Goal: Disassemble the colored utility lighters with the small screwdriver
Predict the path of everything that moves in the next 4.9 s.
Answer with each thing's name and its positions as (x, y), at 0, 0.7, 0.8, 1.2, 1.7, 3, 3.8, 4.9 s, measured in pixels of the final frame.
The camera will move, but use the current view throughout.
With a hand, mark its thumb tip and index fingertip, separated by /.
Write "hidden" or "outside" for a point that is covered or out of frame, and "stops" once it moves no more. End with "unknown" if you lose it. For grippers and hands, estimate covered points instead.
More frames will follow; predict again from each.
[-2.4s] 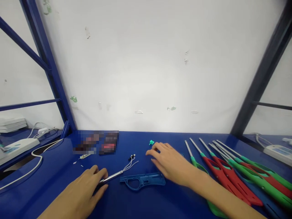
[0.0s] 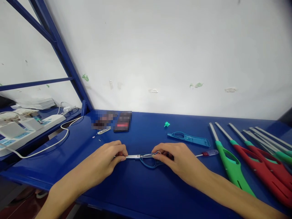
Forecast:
metal lighter tube with green collar, wires and igniter: (129, 157) (129, 156) (129, 156) (129, 155) (130, 156) (116, 158) (116, 162) (113, 166)
left hand: (123, 154)/(125, 162) (124, 153)/(125, 161) (124, 153)/(125, 161) (123, 153)/(124, 161) (126, 154)/(130, 152) (147, 160)/(153, 161) (153, 161)/(153, 162) (149, 157)/(151, 158)
right hand: (153, 155)/(151, 156) (162, 154)/(158, 155) (162, 152)/(158, 153) (161, 153)/(159, 156) (161, 149)/(160, 154) (159, 159)/(160, 162) (159, 155)/(161, 163) (161, 150)/(158, 154)

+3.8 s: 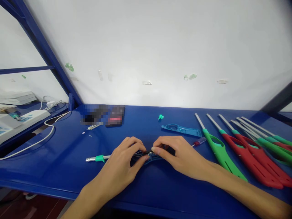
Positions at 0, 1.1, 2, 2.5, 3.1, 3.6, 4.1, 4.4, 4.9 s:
metal lighter tube with green collar, wires and igniter: (107, 158) (104, 162) stops
left hand: (146, 154)/(147, 155) (143, 150)/(144, 151) (142, 151)/(148, 152) (142, 150)/(150, 148) (144, 152)/(148, 154) (143, 153)/(148, 156) (141, 152)/(145, 156) (142, 152)/(145, 156) (143, 151)/(150, 151)
right hand: (153, 147)/(155, 155) (154, 143)/(151, 146) (153, 147)/(153, 152) (158, 138)/(158, 147) (166, 129)/(170, 137) (165, 129)/(175, 139) (151, 158)/(156, 154) (151, 156)/(155, 158) (151, 151)/(153, 156)

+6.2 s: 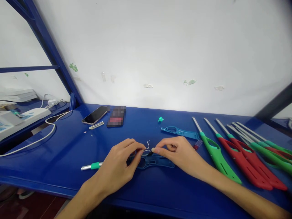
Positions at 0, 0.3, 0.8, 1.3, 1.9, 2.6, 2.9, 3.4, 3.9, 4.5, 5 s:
left hand: (141, 150)/(147, 151) (142, 151)/(148, 152) (144, 154)/(150, 153) (144, 155)/(152, 155) (145, 156)/(151, 159) (148, 158)/(153, 162) (147, 156)/(152, 148) (146, 155)/(155, 151) (145, 156)/(154, 155) (144, 154)/(152, 157) (144, 154)/(153, 154)
right hand: (151, 148)/(155, 156) (151, 151)/(155, 158) (150, 151)/(154, 158) (151, 149)/(154, 157) (150, 151)/(157, 161) (151, 158)/(149, 156) (154, 150)/(150, 153) (158, 147)/(152, 154) (161, 149)/(153, 156) (158, 156)/(150, 161) (157, 152)/(152, 157)

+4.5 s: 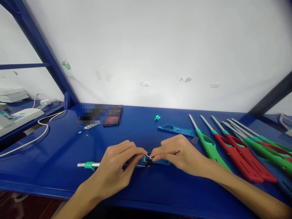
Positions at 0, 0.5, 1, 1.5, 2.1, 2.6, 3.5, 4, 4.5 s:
left hand: (139, 153)/(147, 155) (140, 153)/(149, 152) (140, 154)/(150, 151) (141, 156)/(150, 150) (140, 157)/(141, 162) (140, 157)/(144, 161) (141, 157)/(143, 163) (141, 159)/(145, 162) (142, 160)/(148, 162)
right hand: (154, 154)/(145, 160) (153, 150)/(148, 156) (151, 151)/(145, 154) (151, 152)/(147, 154) (148, 152)/(146, 154) (148, 155)/(144, 152) (153, 147)/(151, 150) (148, 154)/(147, 155) (150, 156)/(145, 156)

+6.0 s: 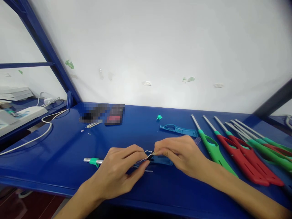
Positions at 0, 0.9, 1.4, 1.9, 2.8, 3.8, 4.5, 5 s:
metal lighter tube with green collar, wires and igniter: (100, 162) (101, 162) (118, 168) (117, 167) (101, 167) (106, 166) (104, 166) (104, 166)
left hand: (145, 159)/(148, 160) (141, 159)/(149, 160) (128, 165)/(134, 165) (128, 164)/(133, 174) (143, 174)/(148, 177) (148, 176)/(152, 185) (148, 175)/(152, 181) (141, 176)/(149, 184)
right hand: (159, 147)/(155, 153) (156, 151)/(154, 157) (156, 169)/(156, 174) (159, 174)/(156, 180) (159, 176)/(156, 182) (157, 178)/(156, 180) (156, 173)/(157, 180) (160, 176)/(159, 177)

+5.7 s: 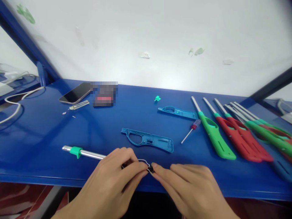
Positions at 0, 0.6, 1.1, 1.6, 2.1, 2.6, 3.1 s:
left hand: (140, 165)/(149, 170) (139, 168)/(148, 173) (138, 169)/(152, 172) (137, 168)/(149, 172) (136, 169)/(149, 172) (130, 172)/(153, 171) (131, 172)/(152, 174)
right hand: (165, 175)/(153, 170) (169, 177)/(155, 172) (166, 177)/(154, 172) (167, 178)/(154, 175) (170, 178)/(156, 174) (164, 176)/(155, 172) (170, 179)/(157, 175)

